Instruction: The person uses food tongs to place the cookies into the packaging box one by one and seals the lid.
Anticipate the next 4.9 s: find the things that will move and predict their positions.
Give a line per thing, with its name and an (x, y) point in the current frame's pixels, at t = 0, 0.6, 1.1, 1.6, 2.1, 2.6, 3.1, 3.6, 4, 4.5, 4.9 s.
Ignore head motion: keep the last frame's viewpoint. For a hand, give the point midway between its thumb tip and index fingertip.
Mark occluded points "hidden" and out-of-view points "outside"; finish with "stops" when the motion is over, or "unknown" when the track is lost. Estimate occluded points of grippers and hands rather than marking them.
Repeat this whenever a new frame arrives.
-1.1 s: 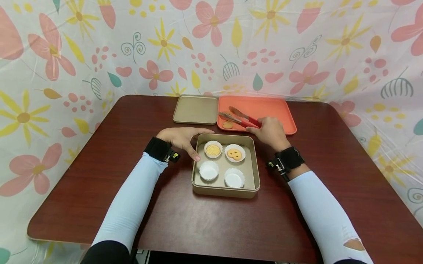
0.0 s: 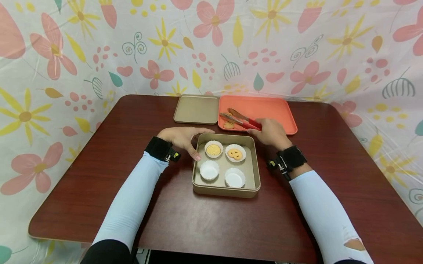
red-handled metal tongs: (245, 122) (246, 121) (252, 115) (269, 114) (266, 136) (264, 149) (263, 157) (264, 161) stops
brown pretzel-shaped cookie: (229, 116) (230, 115) (233, 108) (242, 106) (231, 135) (230, 151) (231, 161) (234, 168) (234, 169) (234, 170) (236, 178)
right hand: (257, 127) (258, 129) (264, 123) (284, 121) (285, 138) (282, 150) (281, 158) (281, 163) stops

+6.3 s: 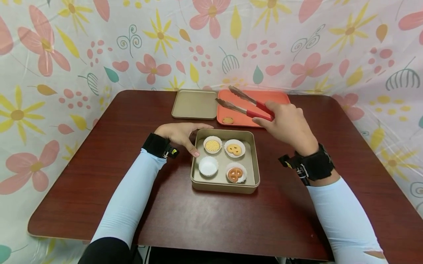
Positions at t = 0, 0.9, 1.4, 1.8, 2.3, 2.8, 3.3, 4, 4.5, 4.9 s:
red-handled metal tongs: (249, 107) (248, 119) stops
right hand: (268, 119) (262, 127) (265, 128) stops

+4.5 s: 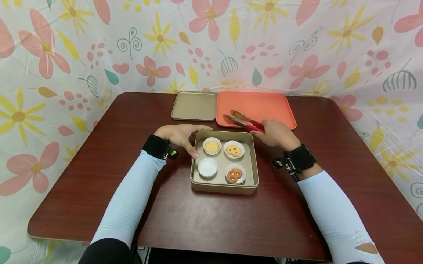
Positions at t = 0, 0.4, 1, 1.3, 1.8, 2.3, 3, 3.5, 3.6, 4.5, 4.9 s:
red-handled metal tongs: (247, 123) (248, 122) (249, 115) (251, 112) (252, 110) (248, 121) (242, 142) (237, 157) (236, 158) stops
round chocolate chip cookie: (232, 117) (232, 116) (231, 106) (231, 102) (226, 98) (217, 109) (208, 137) (207, 156) (207, 158) (206, 170) (206, 170)
right hand: (263, 132) (264, 132) (266, 127) (268, 124) (270, 125) (269, 135) (266, 154) (260, 165) (258, 166) stops

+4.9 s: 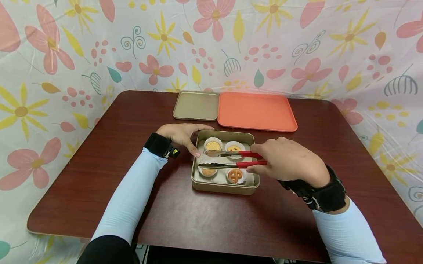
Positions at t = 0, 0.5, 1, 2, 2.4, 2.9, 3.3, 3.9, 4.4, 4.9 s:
red-handled metal tongs: (237, 160) (246, 144) (260, 108) (295, 100) (307, 107) (310, 118) (310, 121) (309, 122) stops
right hand: (258, 168) (269, 154) (276, 123) (302, 110) (315, 114) (318, 122) (318, 127) (314, 135) stops

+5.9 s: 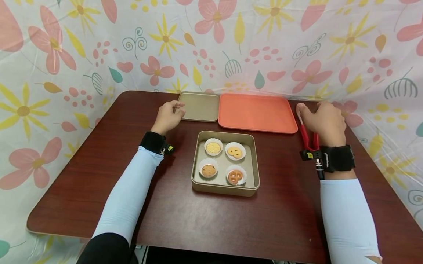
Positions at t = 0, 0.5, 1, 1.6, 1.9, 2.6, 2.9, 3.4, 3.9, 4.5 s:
gold square tin lid: (197, 106) (197, 106) (197, 107) (193, 117) (192, 119) (191, 117) (191, 116) (191, 115) (192, 106) (212, 102)
left hand: (191, 108) (187, 116) (190, 121) (181, 126) (176, 124) (174, 121) (173, 118) (171, 117) (169, 112) (189, 109)
right hand: (315, 107) (313, 101) (308, 103) (304, 105) (300, 106) (297, 113) (297, 110) (293, 105) (290, 103) (272, 106)

